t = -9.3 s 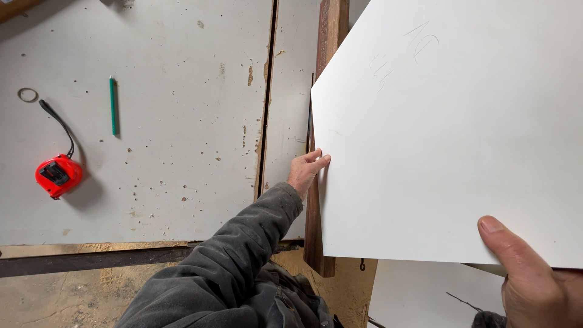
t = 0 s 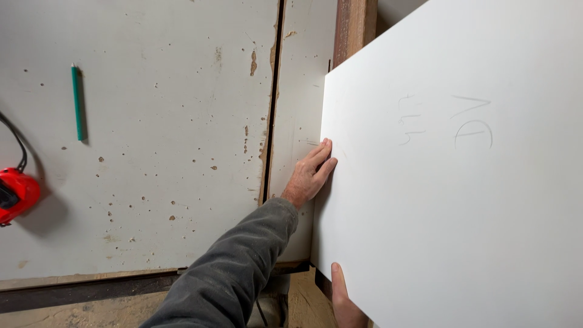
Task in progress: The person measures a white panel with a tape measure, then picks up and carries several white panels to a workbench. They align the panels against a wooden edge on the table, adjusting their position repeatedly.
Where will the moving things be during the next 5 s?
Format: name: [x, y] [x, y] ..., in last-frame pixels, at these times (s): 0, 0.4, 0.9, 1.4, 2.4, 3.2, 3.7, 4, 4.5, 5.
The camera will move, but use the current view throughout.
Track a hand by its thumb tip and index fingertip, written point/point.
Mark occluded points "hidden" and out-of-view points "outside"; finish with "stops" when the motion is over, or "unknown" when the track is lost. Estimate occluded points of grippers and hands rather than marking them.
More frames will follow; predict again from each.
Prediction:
white panel with pencil marks: [446, 178] [444, 175] [440, 152] [437, 129] [426, 105] [419, 83] [415, 35] [413, 1] outside outside
left hand: [333, 161]/[329, 144] [335, 153]/[331, 136] [336, 153]/[331, 137] [336, 153]/[330, 137] [326, 143]/[332, 137] [328, 115]/[333, 114] [325, 79]/[332, 84] [322, 55]/[328, 74] [513, 13]/outside outside

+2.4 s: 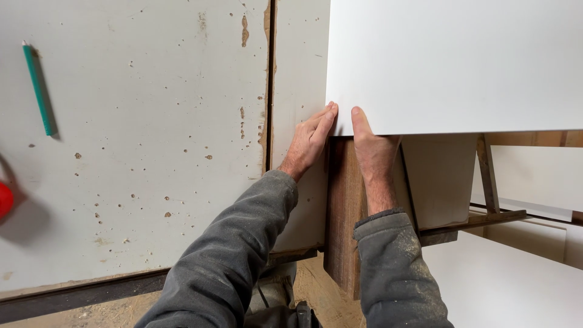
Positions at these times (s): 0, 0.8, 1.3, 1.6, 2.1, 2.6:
white panel with pencil marks: [446, 64] [438, 36] outside outside outside outside
left hand: [331, 113]/[337, 106] [332, 81]/[337, 80] [327, 38]/[334, 45] [324, 7]/[330, 32] outside outside
right hand: [356, 113]/[366, 106] [360, 82]/[370, 75] [358, 40]/[369, 31] [355, 11]/[365, 4] outside outside

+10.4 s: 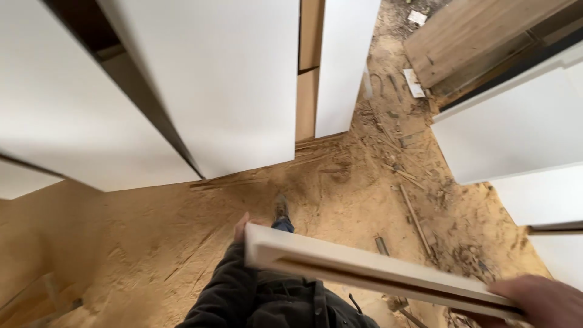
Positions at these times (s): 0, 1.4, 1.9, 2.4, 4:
white panel with pencil marks: [383, 272] [360, 88] [357, 82] [346, 76] hidden
left hand: [245, 212]/[263, 220] [317, 109]/[323, 114] [314, 96]/[317, 105] [338, 125]/[333, 133] [501, 230]/[491, 223]

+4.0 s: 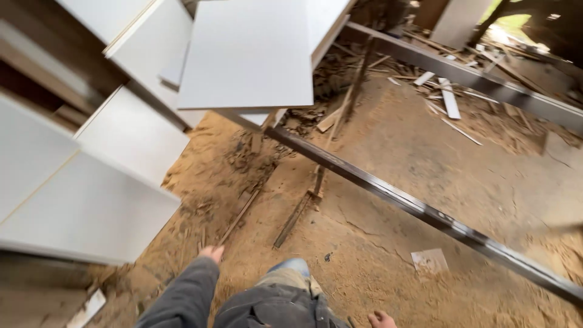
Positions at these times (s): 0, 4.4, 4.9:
plain white panel: [248, 55] outside outside

